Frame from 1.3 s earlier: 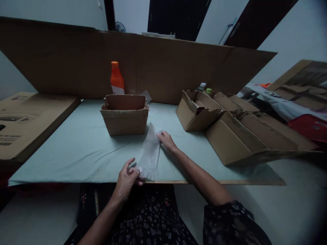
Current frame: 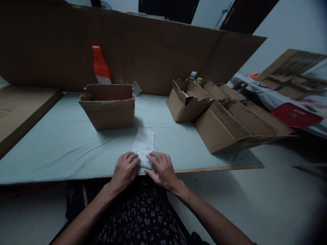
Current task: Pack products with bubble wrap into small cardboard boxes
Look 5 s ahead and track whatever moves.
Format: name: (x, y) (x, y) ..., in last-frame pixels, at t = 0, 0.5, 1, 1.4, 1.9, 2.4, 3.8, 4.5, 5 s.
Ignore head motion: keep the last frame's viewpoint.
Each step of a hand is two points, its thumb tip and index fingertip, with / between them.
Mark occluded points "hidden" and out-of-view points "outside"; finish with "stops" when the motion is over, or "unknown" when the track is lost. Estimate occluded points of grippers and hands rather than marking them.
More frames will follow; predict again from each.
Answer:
small cardboard box with red snack packets: (109, 107) (109, 107) (109, 107) (109, 107) (109, 107) (112, 104) (114, 127) (154, 129) (206, 131)
long bubble wrap strip: (144, 148) (145, 151) (143, 151) (137, 154) (130, 108) (110, 110) (114, 135) (114, 135) hidden
left hand: (135, 165)/(142, 161) (138, 158)/(141, 153) (137, 155)/(139, 150) (136, 154)/(131, 146) (100, 112)/(99, 100) (95, 114)/(97, 112) (89, 140)/(86, 141) (135, 134)/(130, 127) (157, 147)/(156, 144)
right hand: (147, 167)/(146, 156) (148, 167)/(145, 161) (147, 163)/(145, 157) (143, 158)/(141, 153) (140, 115)/(139, 116) (118, 107)/(120, 111) (135, 138)/(135, 124) (169, 147)/(183, 127) (205, 145)/(234, 145)

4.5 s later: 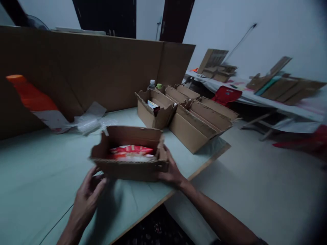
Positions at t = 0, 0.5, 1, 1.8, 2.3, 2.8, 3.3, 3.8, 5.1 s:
small cardboard box with red snack packets: (130, 155) (180, 137) stops
long bubble wrap strip: (135, 159) hidden hidden hidden hidden hidden hidden (154, 143) (153, 138)
left hand: (106, 179)/(100, 166) (139, 182)/(138, 173) (102, 206)/(103, 196) (97, 211)/(101, 202) (97, 216)/(101, 206) (101, 212)/(101, 203) (146, 172)/(144, 166) (157, 137)/(153, 136) (161, 131)/(151, 127)
right hand: (152, 175)/(159, 144) (184, 153)/(205, 144) (168, 190)/(166, 180) (146, 208)/(140, 200) (147, 209)/(141, 203) (191, 130)/(183, 128) (181, 129)/(181, 134) (198, 114)/(193, 111) (206, 102)/(204, 102)

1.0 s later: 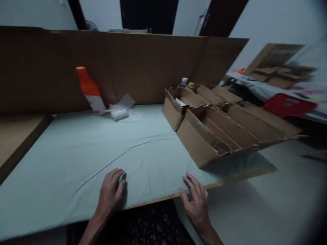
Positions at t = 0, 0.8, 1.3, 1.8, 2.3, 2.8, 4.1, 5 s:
left hand: (123, 179)/(124, 172) (119, 181)/(122, 176) (118, 185)/(122, 179) (121, 184)/(122, 177) (166, 162)/(164, 157) (184, 132)/(178, 131) (189, 127)/(178, 123) (186, 130)/(175, 126)
right hand: (183, 188)/(183, 178) (159, 195)/(154, 186) (160, 197)/(155, 189) (225, 133)/(215, 130) (210, 132)/(210, 136) (238, 117)/(231, 114) (252, 106)/(249, 107) (275, 97)/(268, 97)

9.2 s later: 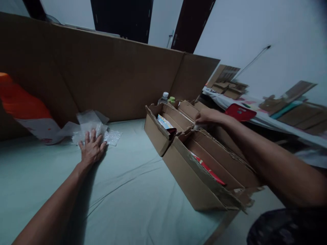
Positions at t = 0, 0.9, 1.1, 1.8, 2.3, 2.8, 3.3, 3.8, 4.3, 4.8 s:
bubble wrap roll: hidden hidden hidden (155, 101) (79, 127) (80, 126) (82, 130) (87, 130) stops
curled bubble wrap strip: hidden hidden hidden hidden hidden hidden hidden (102, 133) (113, 150) (113, 150)
left hand: (106, 141)/(103, 135) (104, 140)/(100, 130) (104, 140)/(100, 130) (102, 140)/(97, 128) (96, 142)/(89, 132) (93, 140)/(91, 132) (93, 140)/(92, 133) (85, 182)/(88, 168) (79, 203)/(83, 187) (76, 220)/(80, 199)

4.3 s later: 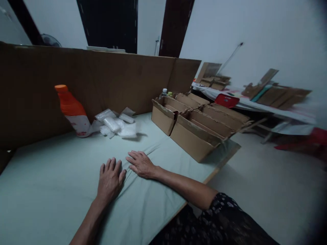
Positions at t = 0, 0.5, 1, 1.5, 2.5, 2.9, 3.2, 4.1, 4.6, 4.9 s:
small cardboard box with red snack packets: (197, 136) (197, 136) (193, 137) (189, 156) (102, 171) (100, 175) (100, 172) (114, 156) stops
curled bubble wrap strip: (128, 131) (128, 131) (128, 131) (128, 131) (128, 131) (128, 131) (139, 130) (171, 177) (165, 171) (163, 171)
left hand: (122, 170)/(119, 162) (123, 179)/(119, 169) (180, 244)/(175, 212) (154, 206)/(145, 188) (97, 198)/(85, 202) (100, 199)/(96, 206) (99, 197)/(94, 211) (166, 207)/(176, 188) (161, 183)/(158, 175) (161, 187)/(156, 178)
right hand: (128, 167)/(125, 159) (129, 184)/(127, 171) (201, 141)/(202, 129) (216, 170)/(208, 175) (148, 170)/(139, 151) (146, 142)/(139, 133) (146, 127)/(141, 125) (180, 179)/(173, 177) (191, 184)/(186, 178) (177, 186)/(169, 186)

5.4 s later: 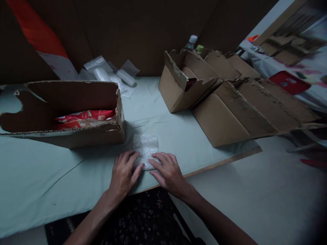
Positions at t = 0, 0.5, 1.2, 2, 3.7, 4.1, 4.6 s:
small cardboard box with red snack packets: (66, 116) (66, 116) (66, 116) (69, 119) (69, 138) outside outside
curled bubble wrap strip: (146, 152) (145, 159) (139, 162) hidden (86, 142) hidden hidden
left hand: (139, 163)/(140, 155) (135, 162)/(134, 156) (121, 169)/(115, 150) (56, 147)/(57, 142) (37, 175)/(12, 151) outside outside
right hand: (152, 169)/(148, 163) (148, 174)/(144, 166) (143, 165)/(140, 166) unknown

